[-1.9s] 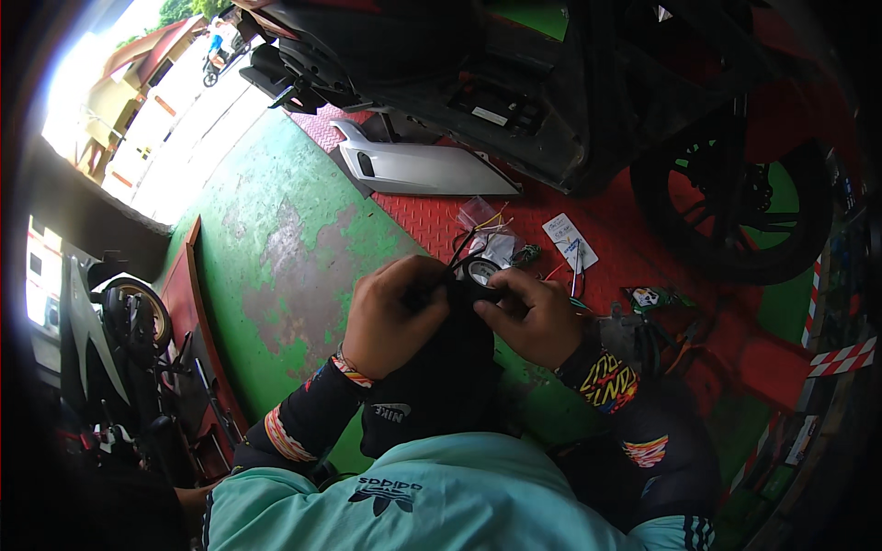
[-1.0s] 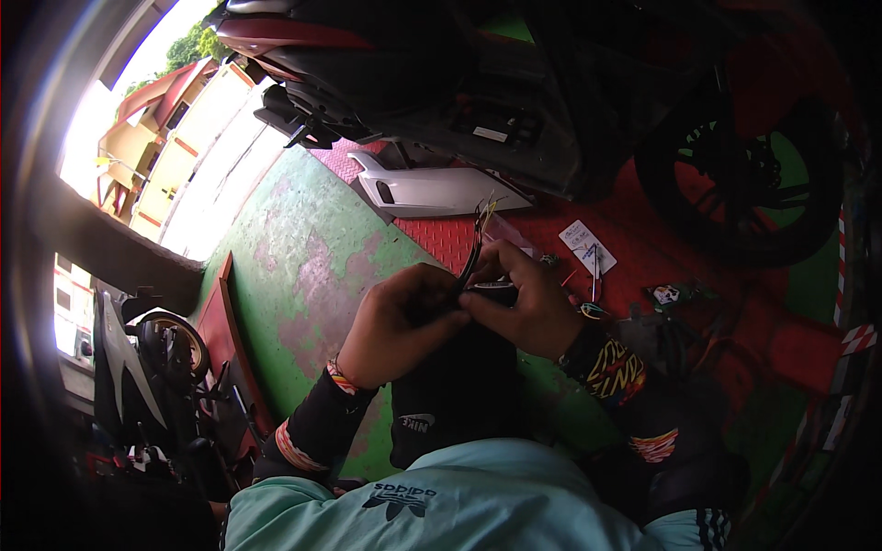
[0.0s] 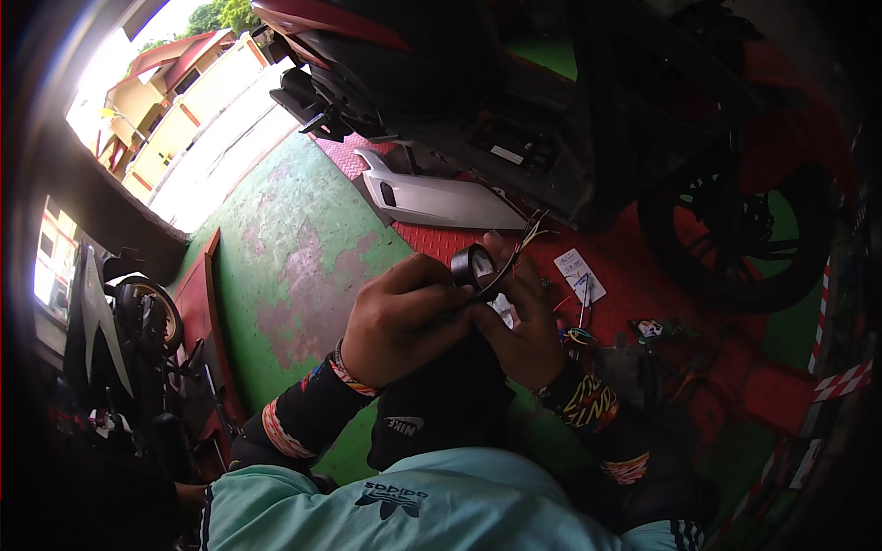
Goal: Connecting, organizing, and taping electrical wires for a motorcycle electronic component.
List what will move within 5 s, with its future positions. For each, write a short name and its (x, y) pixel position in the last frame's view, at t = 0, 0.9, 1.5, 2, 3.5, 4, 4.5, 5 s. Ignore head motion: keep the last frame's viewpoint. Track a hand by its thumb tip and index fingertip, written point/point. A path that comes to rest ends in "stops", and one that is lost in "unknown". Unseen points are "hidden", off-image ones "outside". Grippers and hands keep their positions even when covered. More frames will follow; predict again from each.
black electrical tape roll: (474, 267) (446, 279) (419, 295) (475, 354) (466, 292) (425, 290) (505, 340) (500, 303)
black wire harness with colored leads and module: (491, 287) (462, 317) (447, 333) (468, 312) (472, 316) (469, 314) (466, 312) (472, 319)
left hand: (463, 315)/(467, 291) (441, 360)/(448, 349) (437, 346)/(427, 338) (441, 327)/(458, 308) (460, 338)/(449, 336) (447, 325)/(428, 314) (441, 320)/(465, 301) (466, 331)/(457, 322)
right hand: (471, 311)/(474, 270) (450, 306)/(466, 285) (432, 301)/(420, 268) (505, 372)/(486, 351) (450, 285)/(470, 258) (447, 312)/(425, 280) (527, 350)/(517, 333) (528, 319)/(511, 289)

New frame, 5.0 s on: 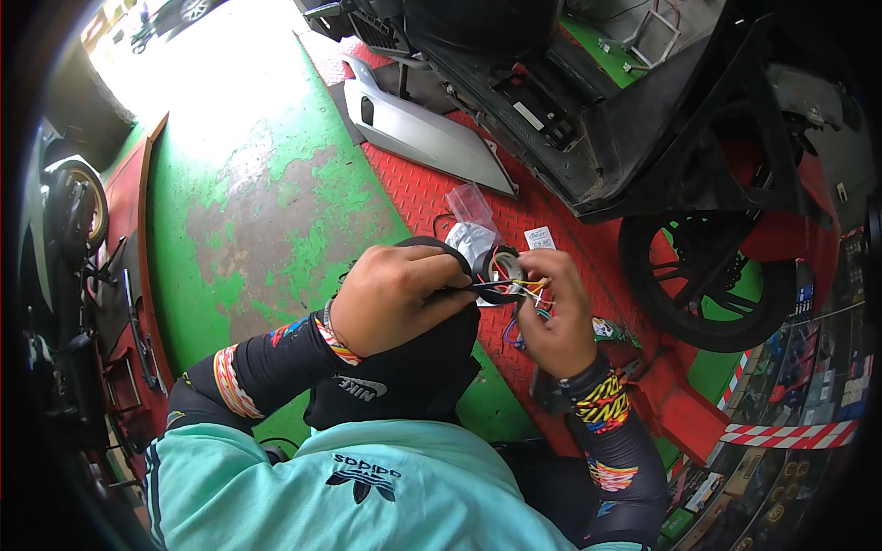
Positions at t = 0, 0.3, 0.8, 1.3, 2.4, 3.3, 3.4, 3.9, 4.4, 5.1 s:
black electrical tape roll: (500, 274) (487, 271) (493, 268) (494, 297) (486, 308) (471, 242) (475, 240) (484, 295) (503, 306) (486, 277)
black wire harness with colored leads and module: (475, 288) (472, 288) (480, 291) (486, 292) (475, 302) (467, 280) (466, 278) (462, 266) (463, 272) (477, 295)
left hand: (464, 300)/(458, 288) (463, 298)/(455, 290) (466, 306)/(456, 294) (470, 305)/(467, 288) (464, 313)/(463, 306) (460, 301)/(458, 293) (459, 298)/(455, 288) (449, 282)/(462, 254) (455, 288)/(468, 265) (468, 306)/(465, 294)
right hand: (522, 298)/(520, 265) (529, 313)/(520, 266) (487, 314)/(491, 285) (493, 305)/(498, 285) (507, 283)/(475, 279) (467, 267)/(482, 262) (472, 272)/(488, 264) (499, 337)/(501, 314) (525, 327)/(508, 297) (515, 245)/(508, 260)

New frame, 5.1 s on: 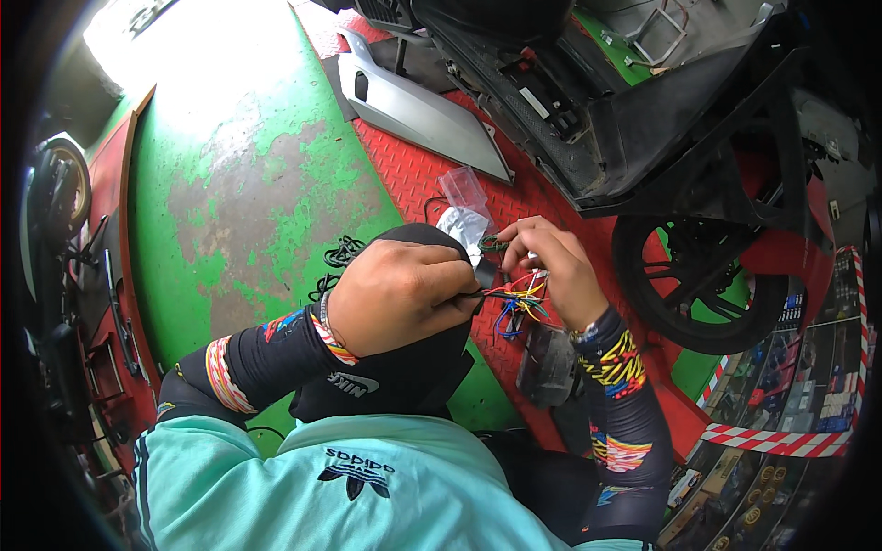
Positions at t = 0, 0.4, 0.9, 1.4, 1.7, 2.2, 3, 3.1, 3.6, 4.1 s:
black electrical tape roll: (488, 271) (476, 262) (477, 228) (482, 314) (495, 311) (493, 269) (509, 247) (507, 256) (506, 323) (494, 303)
black wire harness with colored leads and module: (481, 293) (486, 292) (479, 275) (479, 270) (489, 282) (494, 301) (496, 289) stops
left hand: (470, 304)/(469, 292) (465, 300)/(466, 293) (459, 292)/(448, 289) (449, 279)/(480, 252) (468, 295)/(489, 281) (482, 311)/(473, 302) (473, 302)/(476, 293) (473, 303)/(474, 289) (468, 280)/(501, 266) (480, 293)/(483, 279)
right hand: (521, 240)/(511, 254) (470, 237)/(488, 270) (490, 240)/(492, 238) (513, 349)/(505, 328) (521, 313)/(510, 302) (541, 232)/(533, 227) (505, 256)/(526, 211) (506, 288)/(529, 234) (517, 355)/(528, 323) (490, 329)/(503, 292)

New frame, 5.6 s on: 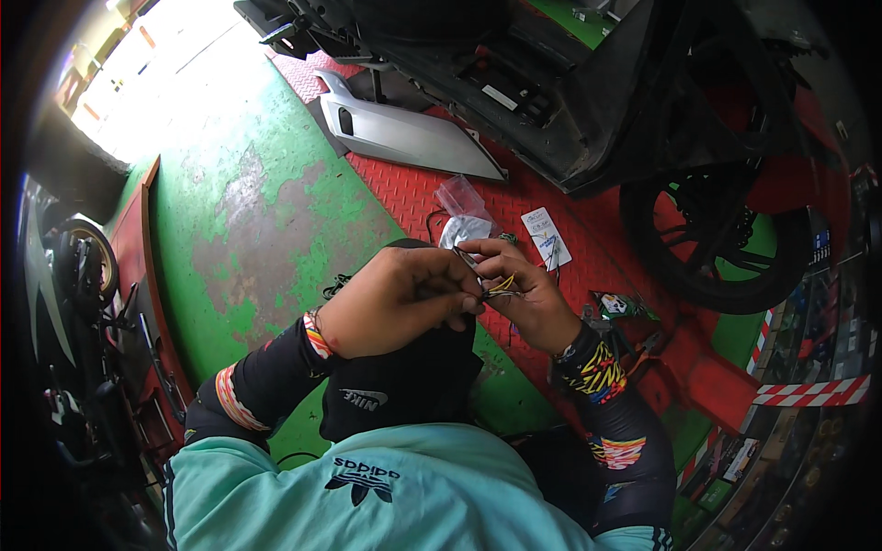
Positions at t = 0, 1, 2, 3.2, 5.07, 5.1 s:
black electrical tape roll: (475, 271) (492, 271) (699, 267) (705, 295) hidden hidden
black wire harness with colored leads and module: (484, 293) (457, 263) (648, 224) (665, 271) (533, 458) (525, 459)
left hand: (464, 303)/(470, 293) (444, 282)/(431, 263) (634, 198)/(639, 188) (667, 278)/(672, 249) (532, 466)/(535, 455) (523, 465)/(525, 454)
right hand: (477, 300)/(470, 279) (472, 278)/(497, 270) (661, 272)/(657, 232) (691, 291)/(704, 264) (579, 483)/(587, 474) (580, 488)/(588, 479)

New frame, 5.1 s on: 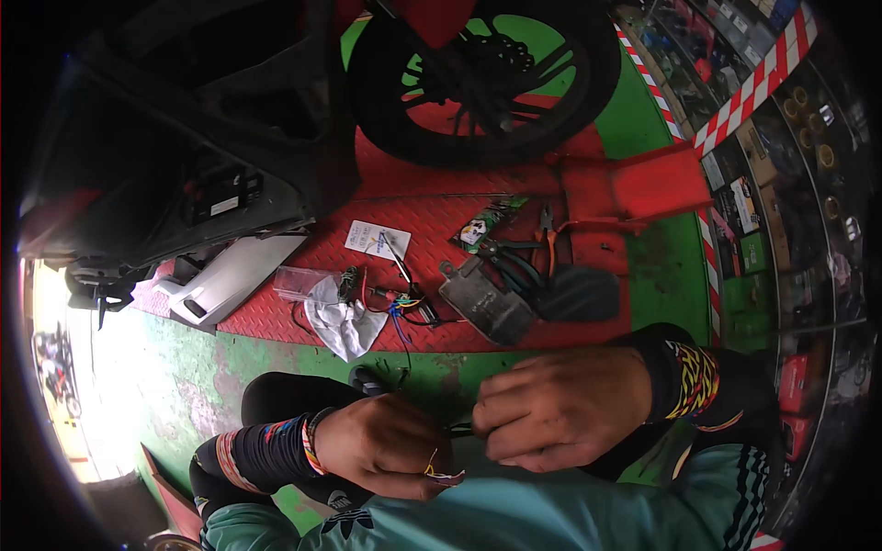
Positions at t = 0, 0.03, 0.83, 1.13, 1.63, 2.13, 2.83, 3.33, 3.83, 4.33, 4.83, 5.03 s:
black electrical tape roll: hidden hidden (593, 285) (582, 317) hidden hidden hidden hidden hidden hidden hidden hidden
black wire harness with colored leads and module: (438, 477) (437, 480) (324, 283) (351, 268) (301, 266) (289, 268) (284, 261) (302, 266) (305, 259) (287, 238) (289, 247) (293, 245)
left hand: (442, 484)/(441, 472) (436, 487)/(436, 475) (315, 277)/(335, 222) (343, 266)/(322, 183) (290, 249)/(283, 231) (279, 252)/(274, 237) (292, 261)/(273, 237) (298, 259)/(291, 217) (304, 264)/(320, 229) (278, 240)/(304, 245) (275, 248)/(305, 261) (293, 245)/(314, 256)
right hand: (515, 464)/(514, 451) (525, 464)/(524, 452) (588, 289)/(593, 259) (555, 227)/(539, 177) (277, 228)/(282, 225) (273, 216)/(282, 222) (279, 230)/(281, 221) (296, 235)/(285, 221) (310, 249)/(307, 239) (296, 237)/(293, 226) (297, 245)/(286, 238) (297, 238)/(286, 236)

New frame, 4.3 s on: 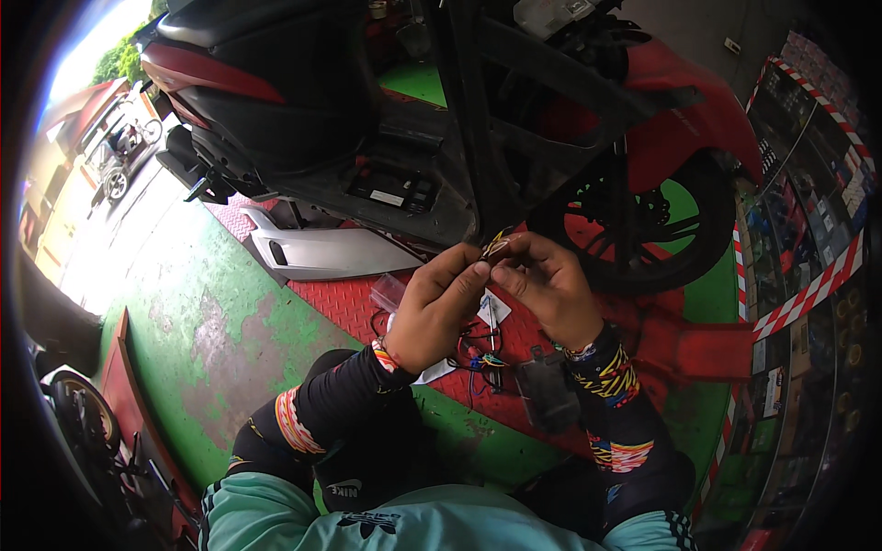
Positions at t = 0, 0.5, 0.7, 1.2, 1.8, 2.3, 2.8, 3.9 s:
black wire harness with colored leads and module: (484, 266) (487, 274) (488, 274) (487, 273) (490, 279) (490, 277) (488, 288) (475, 292)
left hand: (480, 264)/(489, 278) (481, 269)/(488, 290) (490, 274)/(491, 290) (482, 270)/(493, 280) (492, 271)/(498, 280) (490, 280)/(498, 287) (490, 275)/(487, 256) (467, 247)/(466, 249)
right hand: (496, 270)/(491, 260) (497, 276)/(485, 265) (500, 271)/(486, 264) (501, 267)/(492, 257) (507, 266)/(498, 260) (501, 270)/(496, 253) (489, 278)/(492, 263) (503, 251)/(499, 259)

